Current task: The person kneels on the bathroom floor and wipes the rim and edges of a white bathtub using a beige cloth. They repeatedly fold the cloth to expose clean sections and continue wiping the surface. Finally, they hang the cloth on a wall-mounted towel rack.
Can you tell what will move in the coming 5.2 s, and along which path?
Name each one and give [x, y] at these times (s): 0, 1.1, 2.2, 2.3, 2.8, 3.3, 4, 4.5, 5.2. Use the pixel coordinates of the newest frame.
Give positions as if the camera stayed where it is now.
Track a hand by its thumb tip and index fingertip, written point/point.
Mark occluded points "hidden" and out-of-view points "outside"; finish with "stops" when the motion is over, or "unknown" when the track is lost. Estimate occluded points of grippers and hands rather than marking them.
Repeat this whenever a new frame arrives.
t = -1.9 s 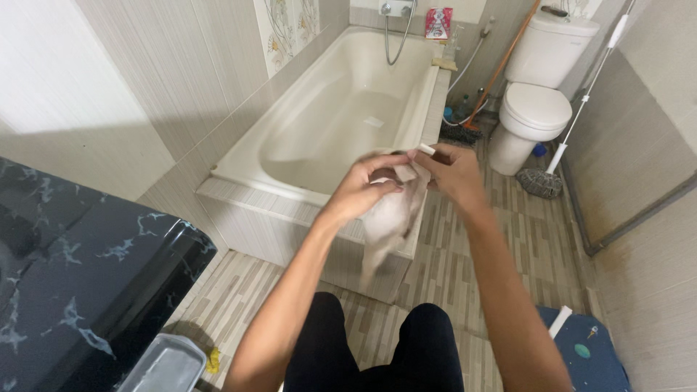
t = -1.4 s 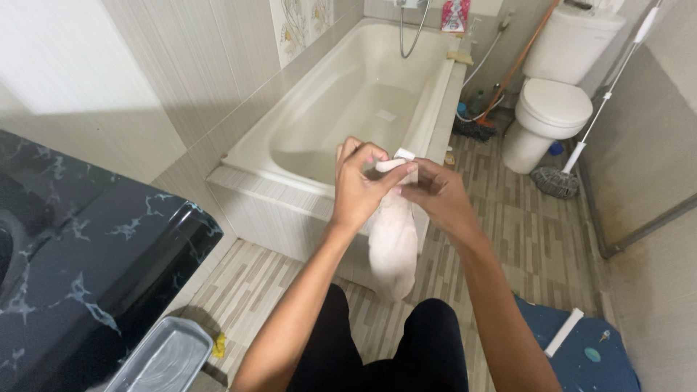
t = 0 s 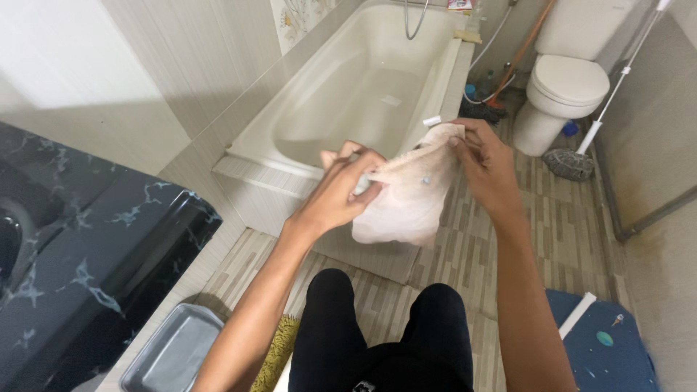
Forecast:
beige cloth: [408, 194] [405, 192] [402, 224] [394, 220] [426, 177] [414, 210] [383, 246] [367, 206] [351, 200]
left hand: [385, 191]/[384, 174] [377, 185]/[366, 157] [395, 177]/[387, 160] [391, 184]/[385, 167] [387, 192]/[393, 179] [369, 178]/[370, 155] [361, 232]/[343, 215] [357, 206]/[354, 187] [370, 184]/[361, 175]
right hand: [452, 139]/[451, 123] [442, 147]/[439, 139] [437, 188]/[412, 190] [433, 198]/[421, 190] [460, 184]/[467, 161] [461, 186]/[442, 187] [419, 225]/[401, 226] [401, 218]/[397, 203] [390, 208]/[395, 194]

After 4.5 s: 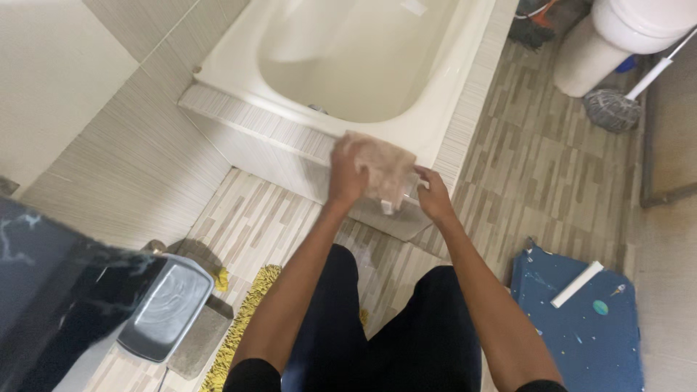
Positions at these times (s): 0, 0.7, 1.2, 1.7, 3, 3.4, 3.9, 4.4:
beige cloth: [379, 169] [357, 152] [355, 139] [354, 141] [317, 137] [367, 153] [401, 158] [416, 173]
left hand: [365, 167]/[364, 142] [384, 133]/[373, 118] [384, 153]/[382, 127] [391, 126]/[380, 111] [337, 145]/[334, 124] [405, 157]/[400, 136] [389, 161]/[370, 144] [377, 167]/[381, 151]
right hand: [419, 185]/[416, 164] [408, 171]/[415, 152] [410, 171]/[414, 151] [411, 170]/[415, 150] [412, 172]/[416, 152] [411, 177]/[417, 157] [421, 173]/[439, 163] [408, 168]/[414, 164]

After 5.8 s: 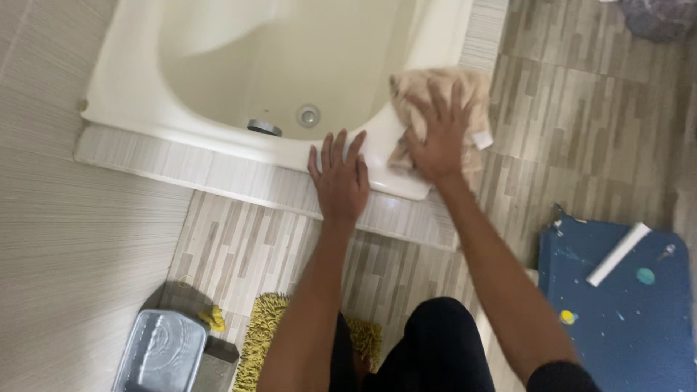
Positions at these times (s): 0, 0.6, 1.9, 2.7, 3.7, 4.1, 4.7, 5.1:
beige cloth: [440, 122] [434, 158] [428, 172] [425, 169] [424, 169] [423, 167] [446, 102] [464, 42]
left hand: [361, 159]/[362, 133] [360, 159]/[360, 132] [366, 138]/[356, 130] [351, 138]/[351, 129] [349, 139]/[350, 129] [348, 138]/[350, 128] [354, 140]/[355, 129] [358, 145]/[358, 130]
right hand: [404, 129]/[409, 97] [418, 154]/[458, 119] [397, 178]/[407, 142] [395, 174]/[405, 142] [395, 174]/[406, 142] [394, 174]/[404, 137] [410, 105]/[425, 68] [432, 43]/[445, 8]

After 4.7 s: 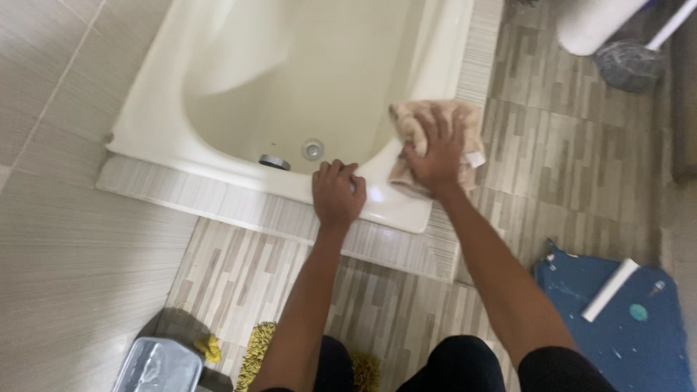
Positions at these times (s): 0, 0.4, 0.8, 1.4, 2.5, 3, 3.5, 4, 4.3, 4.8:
beige cloth: [438, 144] [452, 93] [455, 103] [430, 214] [455, 114] [435, 235] [438, 265] [393, 284] [369, 268] [337, 224]
left hand: [355, 177]/[355, 167] [358, 181]/[358, 168] [361, 182]/[361, 165] [355, 181]/[358, 171] [361, 179]/[363, 166] [372, 184]/[361, 169] [392, 249]/[374, 213] [402, 285]/[383, 224] [358, 263]/[329, 201] [347, 250]/[336, 215]
right hand: [405, 146]/[419, 115] [425, 93]/[435, 65] [425, 100]/[440, 77] [406, 227]/[411, 198] [435, 112]/[445, 92] [405, 254]/[417, 218] [412, 264]/[412, 239] [427, 257]/[407, 238] [409, 269]/[411, 236] [405, 249]/[413, 218]

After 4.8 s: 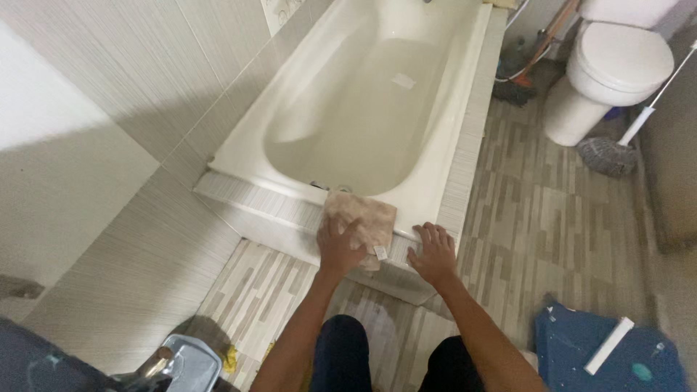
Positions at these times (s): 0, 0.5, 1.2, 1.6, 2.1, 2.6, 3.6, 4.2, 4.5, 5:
beige cloth: [359, 226] [352, 225] [317, 207] [334, 215] [336, 214] [302, 210] [388, 200] [353, 214] [305, 207] [331, 221]
left hand: [365, 247]/[359, 220] [376, 237]/[371, 213] [351, 197]/[341, 193] [357, 213]/[353, 197] [369, 208]/[358, 197] [323, 204]/[315, 192] [423, 194]/[408, 171] [376, 218]/[375, 197] [321, 205]/[313, 186] [343, 226]/[331, 211]
right hand: [410, 250]/[417, 227] [401, 240]/[410, 216] [401, 235]/[410, 213] [403, 236]/[410, 213] [401, 236]/[409, 212] [405, 236]/[411, 213] [405, 238]/[411, 213] [407, 240]/[413, 216] [409, 235]/[414, 217] [415, 237]/[414, 217]

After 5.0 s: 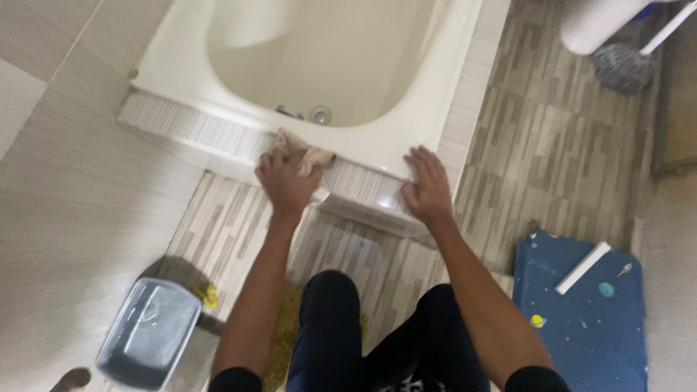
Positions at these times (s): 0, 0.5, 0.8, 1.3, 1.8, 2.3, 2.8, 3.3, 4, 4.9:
beige cloth: [303, 163] [324, 176] [345, 183] [371, 197] [374, 203] [375, 206] [318, 166] [356, 162] [359, 182] [368, 185]
left hand: [318, 169]/[303, 150] [351, 174]/[340, 162] [378, 186]/[372, 172] [405, 196]/[404, 181] [408, 196]/[396, 184] [400, 206]/[392, 190] [331, 154]/[320, 125] [389, 160]/[396, 144] [389, 184]/[382, 155] [393, 190]/[393, 158]
right hand: [407, 184]/[407, 159] [415, 179]/[408, 158] [414, 178]/[407, 158] [415, 174]/[408, 159] [413, 173]/[409, 158] [408, 178]/[408, 158] [408, 180]/[407, 161] [404, 182]/[412, 157] [393, 188]/[410, 160] [398, 189]/[421, 168]

